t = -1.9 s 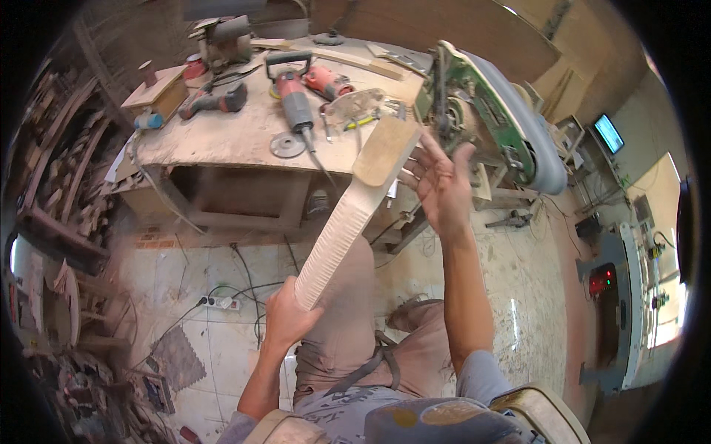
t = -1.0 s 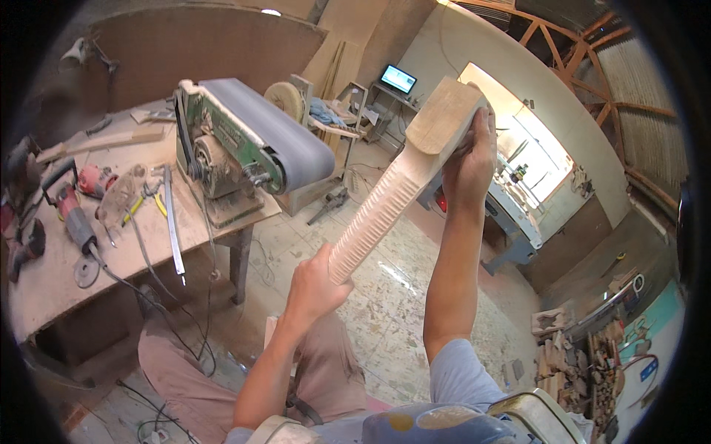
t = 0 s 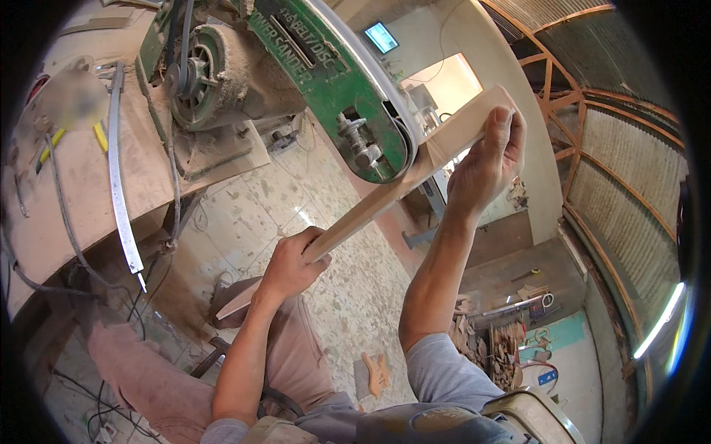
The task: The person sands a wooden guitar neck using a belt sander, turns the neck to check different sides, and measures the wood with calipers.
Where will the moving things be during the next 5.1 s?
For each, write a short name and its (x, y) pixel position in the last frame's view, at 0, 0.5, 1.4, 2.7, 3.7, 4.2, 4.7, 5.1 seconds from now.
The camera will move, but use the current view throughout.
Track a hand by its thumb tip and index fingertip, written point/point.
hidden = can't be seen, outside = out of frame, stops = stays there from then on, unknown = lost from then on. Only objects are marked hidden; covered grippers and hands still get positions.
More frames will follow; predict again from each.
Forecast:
wooden guitar neck: (358, 219) (357, 221) (354, 228) (355, 239) (347, 231) (358, 243) (378, 223) hidden
steel calipers: (114, 172) (114, 172) (114, 172) (114, 172) (114, 172) (114, 172) (114, 172) (125, 149)
left hand: (328, 258)/(324, 240) (319, 256)/(314, 242) (332, 263)/(330, 245) (328, 297)/(324, 258) (320, 283)/(321, 256) (335, 304)/(331, 263) (341, 290)/(329, 260) unknown
right hand: (505, 108)/(497, 90) (525, 132)/(498, 95) (500, 92)/(499, 81) (530, 126)/(493, 80) (499, 98)/(492, 90) (527, 126)/(487, 79) (569, 185)/(560, 141) (118, 168)/(138, 163)

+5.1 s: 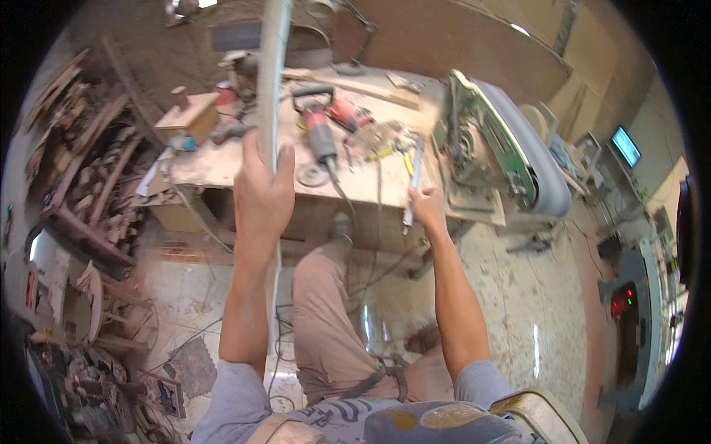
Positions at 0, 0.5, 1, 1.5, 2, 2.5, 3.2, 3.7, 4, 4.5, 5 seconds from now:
wooden guitar neck: (268, 139) (280, 242) (303, 281) (333, 307) (336, 309) (333, 310) (308, 355) (313, 356) (312, 357) (325, 269) (437, 259)
steel calipers: (414, 183) (420, 175) (410, 232) (408, 253) (414, 260) (411, 277) (370, 326) (373, 325) (368, 325) (436, 215) (418, 191)
left hand: (290, 152)/(273, 139) (282, 285)/(267, 267) (306, 317)/(296, 298) (317, 338)/(314, 312) (324, 336)/(317, 314) (328, 329)/(319, 312) (302, 322)/(306, 319) (315, 330)/(308, 320) (313, 331)/(305, 320) (327, 315)/(306, 308) (428, 313)/(403, 282)
right hand: (408, 190)/(420, 196) (422, 222)/(425, 228) (414, 248)/(413, 243) (395, 249)/(392, 252) (410, 261)/(402, 258) (388, 280)/(405, 276) (341, 347)/(365, 329) (343, 346)/(372, 330) (345, 334)/(370, 324) (422, 180)/(423, 178) (598, 179)/(560, 134)

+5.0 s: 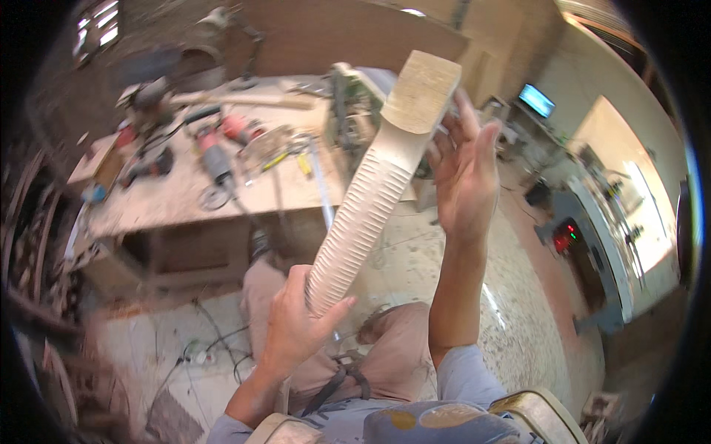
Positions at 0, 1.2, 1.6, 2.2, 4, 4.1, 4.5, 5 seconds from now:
wooden guitar neck: (347, 244) (443, 220) (438, 221) (437, 222) (441, 225) (440, 226) (446, 223) (448, 235)
left hand: (352, 299)/(320, 275) (442, 263)/(449, 255) (435, 262)/(435, 249) (436, 264)/(434, 248) (442, 268)/(440, 246) (441, 269)/(440, 247) (444, 271)/(453, 253) (445, 273)/(458, 264)
right hand: (498, 123)/(450, 91) (484, 103)/(486, 105) (489, 112)/(476, 95) (491, 111)/(477, 93) (486, 107)/(477, 97) (485, 106)/(477, 97) (479, 103)/(480, 96) (486, 107)/(496, 105)

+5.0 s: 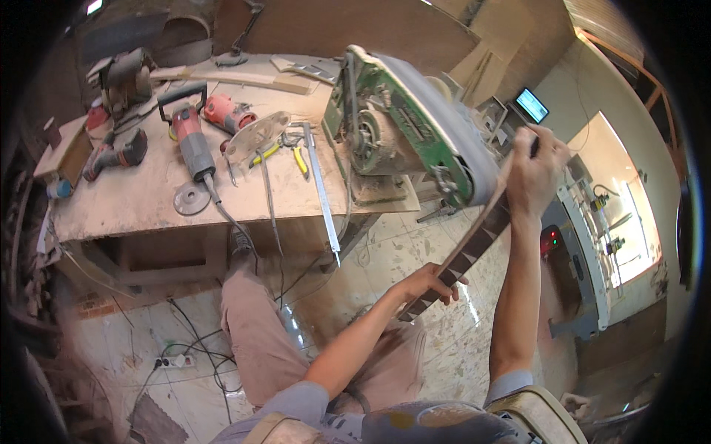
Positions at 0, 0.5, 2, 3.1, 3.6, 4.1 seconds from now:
wooden guitar neck: (461, 259) (490, 284) (207, 342) (117, 340) hidden hidden
left hand: (449, 293)/(462, 283) (438, 292)/(440, 273) (143, 330)/(156, 294) (89, 309)/(105, 314) unknown
right hand: (527, 132)/(533, 129) (623, 253)/(615, 221) (357, 364)/(348, 344) (377, 309)/(373, 312) (413, 338)/(416, 344) (353, 323)/(354, 329)

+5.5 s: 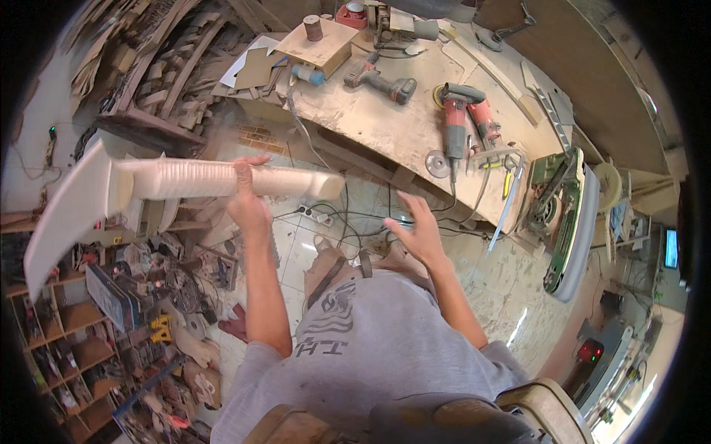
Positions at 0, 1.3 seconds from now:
wooden guitar neck: (198, 179) (327, 181)
left hand: (239, 164)/(246, 159) (258, 237)/(264, 238)
right hand: (388, 223)/(401, 194) (345, 163)/(344, 160)

